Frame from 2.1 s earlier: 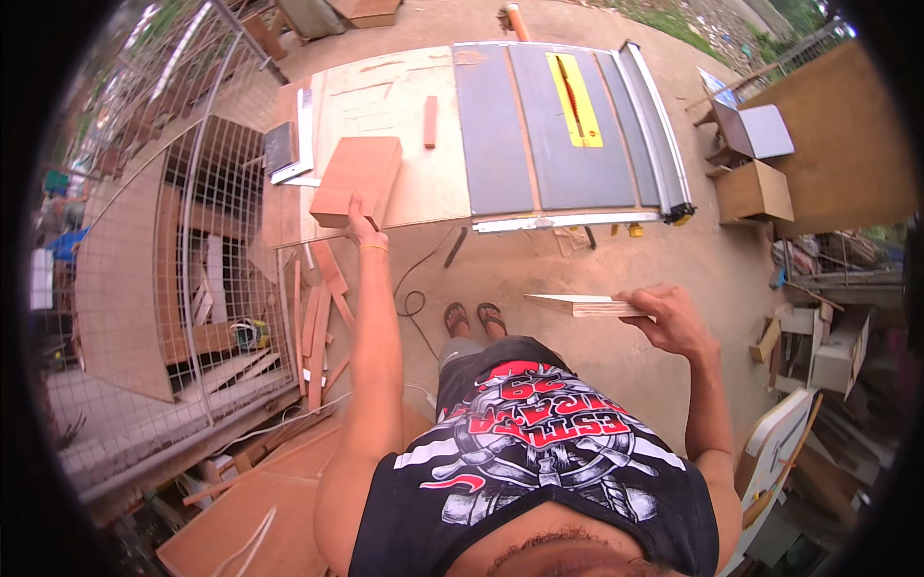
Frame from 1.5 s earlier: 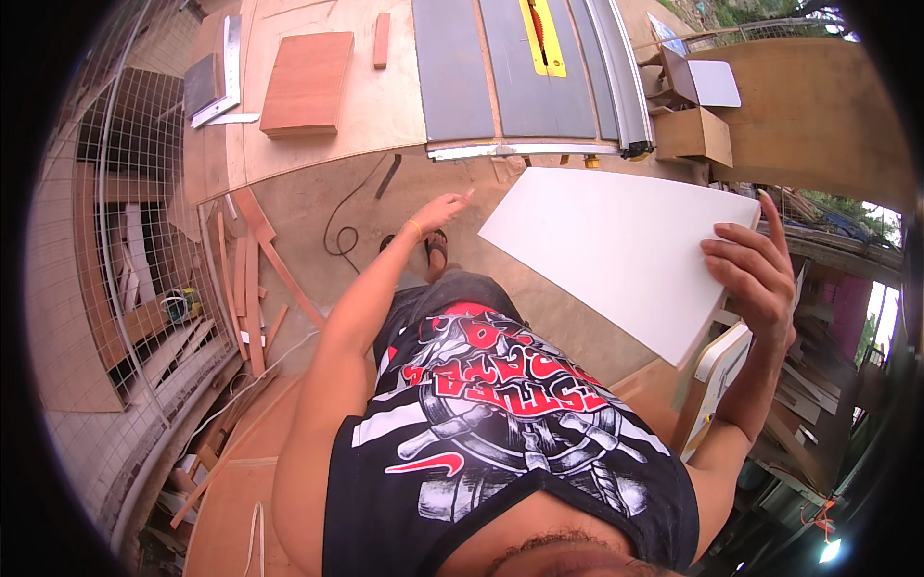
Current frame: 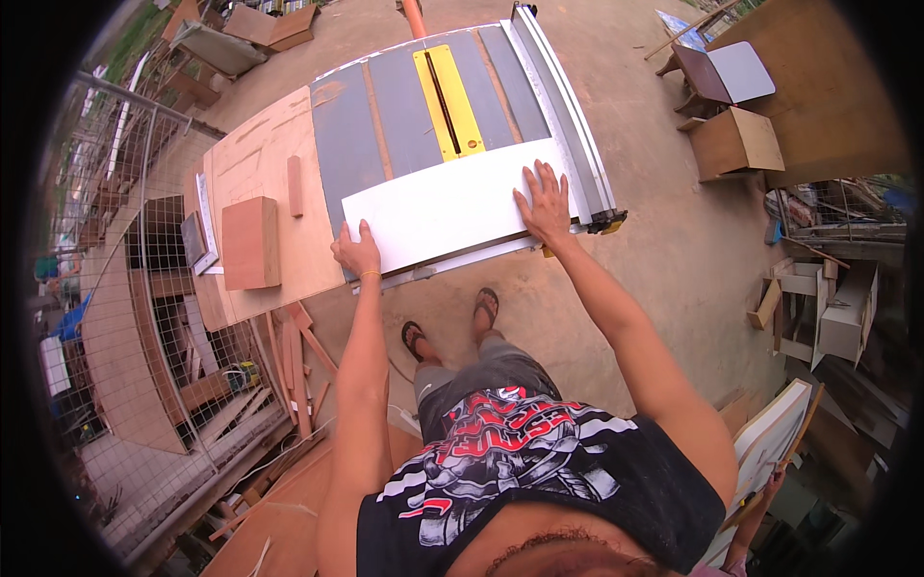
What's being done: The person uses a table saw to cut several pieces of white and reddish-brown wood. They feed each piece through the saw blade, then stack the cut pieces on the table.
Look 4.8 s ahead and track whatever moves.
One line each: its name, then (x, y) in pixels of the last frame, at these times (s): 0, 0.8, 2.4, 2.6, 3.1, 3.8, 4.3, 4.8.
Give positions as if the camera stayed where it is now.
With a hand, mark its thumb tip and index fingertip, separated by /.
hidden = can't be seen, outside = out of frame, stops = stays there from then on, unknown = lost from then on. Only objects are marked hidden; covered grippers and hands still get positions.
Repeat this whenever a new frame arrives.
white laminated board: (453, 206) (468, 189) (450, 204) (453, 206) (446, 188) (444, 166) (444, 155) (440, 144)
left hand: (364, 223)/(343, 224) (393, 271)/(398, 263) (402, 267)/(385, 239) (411, 260)/(396, 233) (411, 243)/(394, 217) (409, 221)/(391, 195) (408, 211)/(391, 186) (406, 200)/(389, 176)
right hand: (518, 194)/(528, 168) (541, 179)/(542, 154) (522, 183)/(524, 159) unknown

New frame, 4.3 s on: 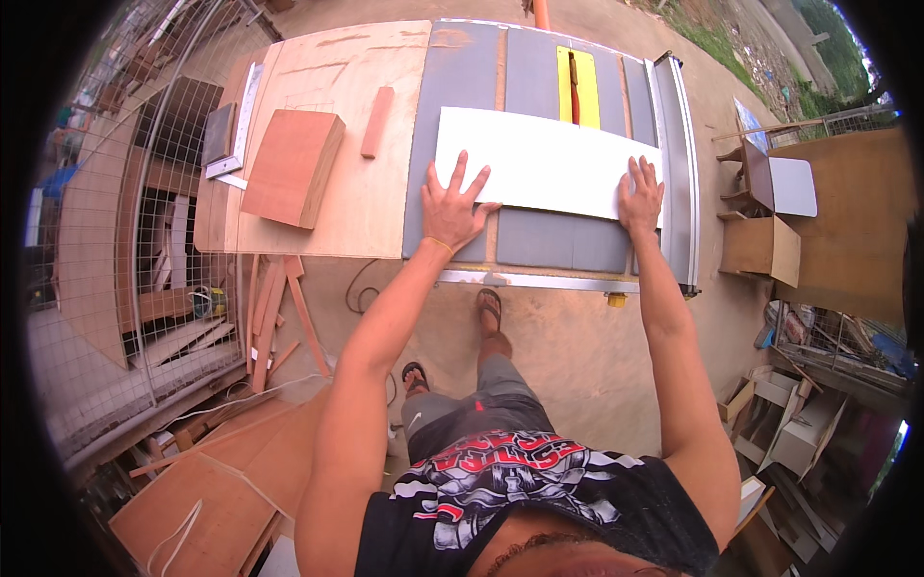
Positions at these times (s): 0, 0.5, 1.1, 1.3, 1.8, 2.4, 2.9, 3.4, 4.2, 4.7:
white laminated board: (552, 163) (551, 149) (548, 134) (549, 129) (550, 120) (549, 109) (545, 101) (544, 97) (544, 88) (549, 88)
left hand: (494, 204)/(489, 170) (497, 192)/(491, 159) (498, 176)/(492, 144) (499, 170)/(493, 138) (499, 157)/(495, 127) (503, 147)/(496, 116) (502, 141)/(496, 110) (503, 135)/(496, 106) (503, 124)/(496, 96) (504, 119)/(496, 90)

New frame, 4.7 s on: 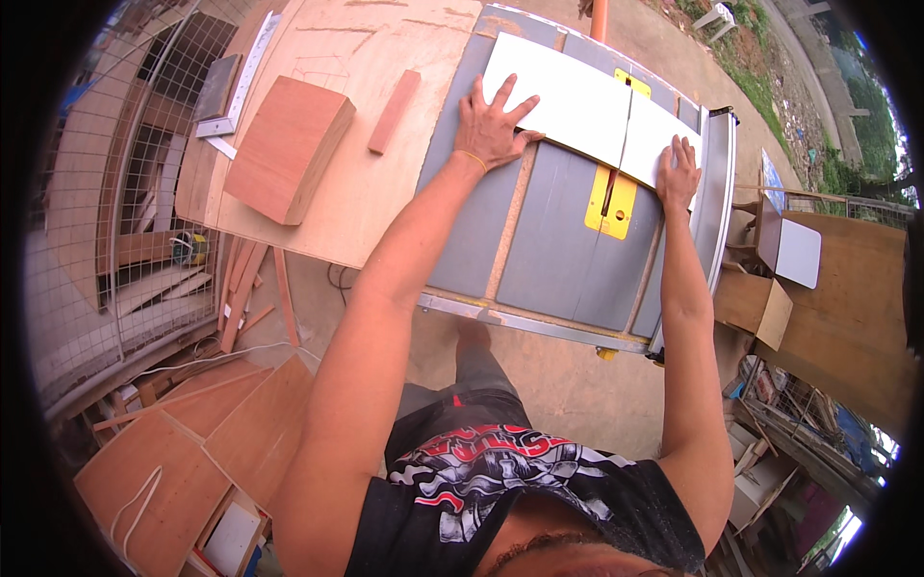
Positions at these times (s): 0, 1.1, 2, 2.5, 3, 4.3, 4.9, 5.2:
white laminated board: (595, 111) (557, 98) (537, 83) (530, 86) (518, 83) (501, 191) (553, 241) (592, 245)
white rectangular panel: hidden (659, 98) (663, 74) (655, 74) outside (275, 147) stops
left hand: (539, 136)/(538, 101) (537, 141)/(537, 101) (480, 123)/(482, 93) (485, 122)/(480, 93) (417, 180)/(401, 156) (362, 280)/(365, 256) (487, 292)/(494, 264) (537, 290)/(546, 265)
right hand: (667, 150)/(677, 135) (669, 107)/(678, 95) (665, 79)/(676, 71) (670, 113)/(667, 81) (640, 15)/outside (428, 137)/(467, 115) (550, 301)/(567, 282) (587, 299)/(601, 281)

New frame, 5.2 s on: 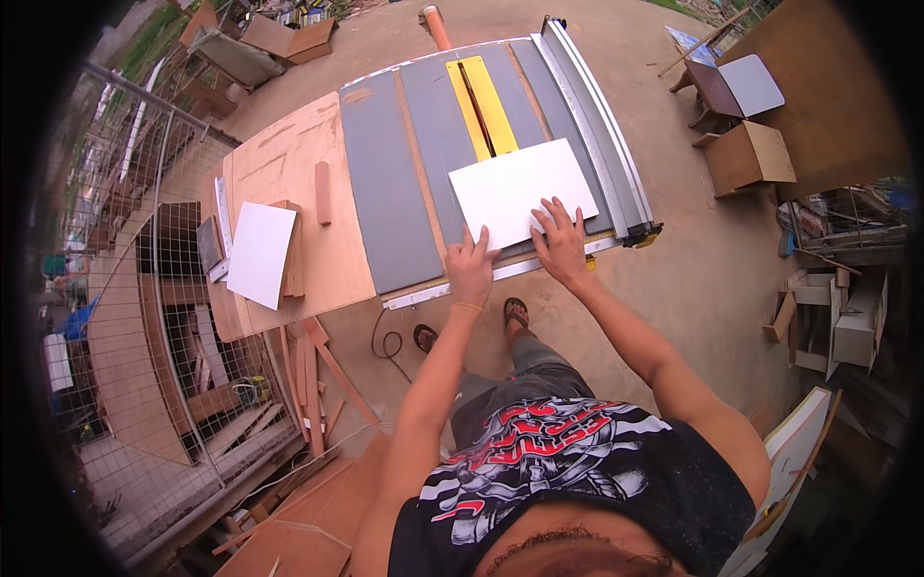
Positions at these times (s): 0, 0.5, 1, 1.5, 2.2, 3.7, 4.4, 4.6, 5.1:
white laminated board: (523, 193) (539, 183) (537, 183) (537, 168) (534, 153) (521, 123) (522, 112) stops
left hand: (495, 251)/(486, 227) (497, 238)/(484, 210) (493, 237)/(489, 217) (491, 221)/(487, 203) (490, 206)/(485, 190) (481, 172)/(476, 158) (478, 159)/(473, 145) (478, 157)/(472, 143) (475, 151)/(471, 137)
right hand: (535, 232)/(535, 211) (539, 195)/(540, 167) (549, 191)/(541, 163) (549, 175)/(540, 151) (548, 159)/(538, 137) unknown

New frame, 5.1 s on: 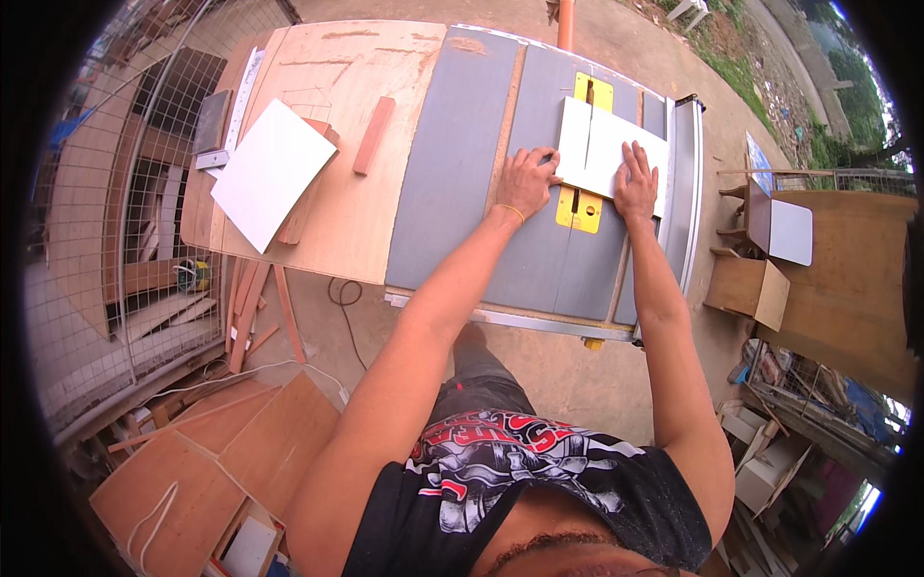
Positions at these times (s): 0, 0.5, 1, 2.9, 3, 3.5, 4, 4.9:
white laminated board: (612, 153) (614, 145) (625, 141) hidden (627, 90) (626, 76) (618, 72) (540, 11)
narrow white strip: hidden hidden (576, 126) (572, 120) (563, 105) (536, 90) (410, 75) (410, 75)
left hand: (553, 178)/(557, 161) (555, 168)/(557, 150) (557, 161)/(559, 141) (547, 159)/(553, 138) (533, 142)/(534, 120) (519, 134)/(510, 104) (390, 209)/(375, 187) (415, 262)/(434, 253)
right hand: (623, 168)/(626, 145) (623, 158)/(626, 135) (624, 149)/(627, 126) unknown

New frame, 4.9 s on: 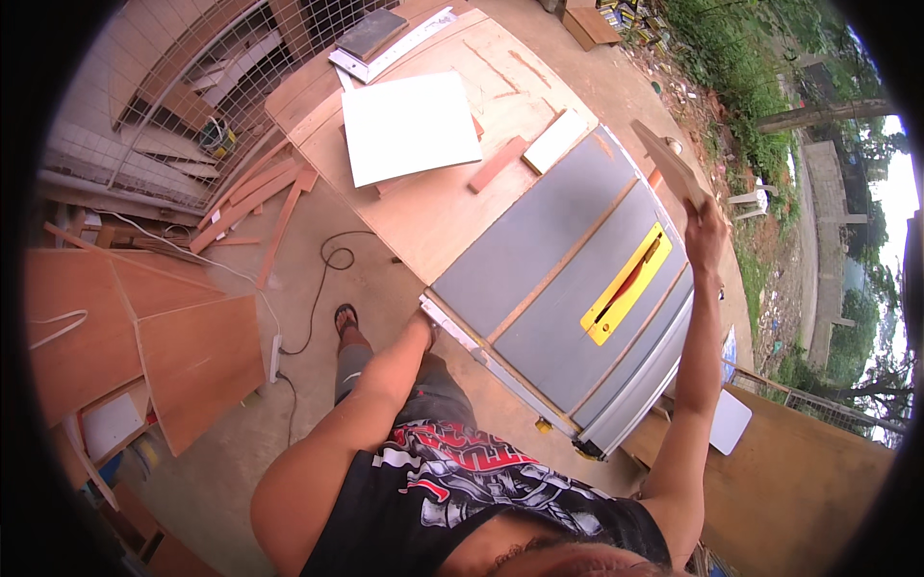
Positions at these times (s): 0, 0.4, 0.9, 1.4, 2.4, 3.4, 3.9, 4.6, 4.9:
white laminated board: (670, 164) (548, 137) (417, 127) (414, 136) (469, 54) (466, 47) stops
white rectangular panel: (410, 127) (410, 127) (410, 127) (417, 87) (429, 34) hidden hidden hidden hidden
reddish-brown plywood panel: hidden hidden hidden hidden (421, 146) (536, 341) (578, 350) (582, 338) (589, 344)
left hand: (434, 278)/(453, 281) (339, 250)/(349, 251) (342, 118)/(343, 113) (379, 100)/(379, 100) (418, 59)/(407, 49) (503, 339)/(506, 307) (548, 362)/(555, 324) (545, 373)/(566, 336) (551, 377)/(567, 338)
right hand: (691, 202)/(698, 196) (580, 184)/(572, 157) (425, 193)/(460, 161) (447, 166)/(476, 168) (389, 181)/(434, 189) (529, 386)/(550, 375) (540, 455)/(533, 450) (583, 389)/(578, 383) (524, 440)/(525, 423)

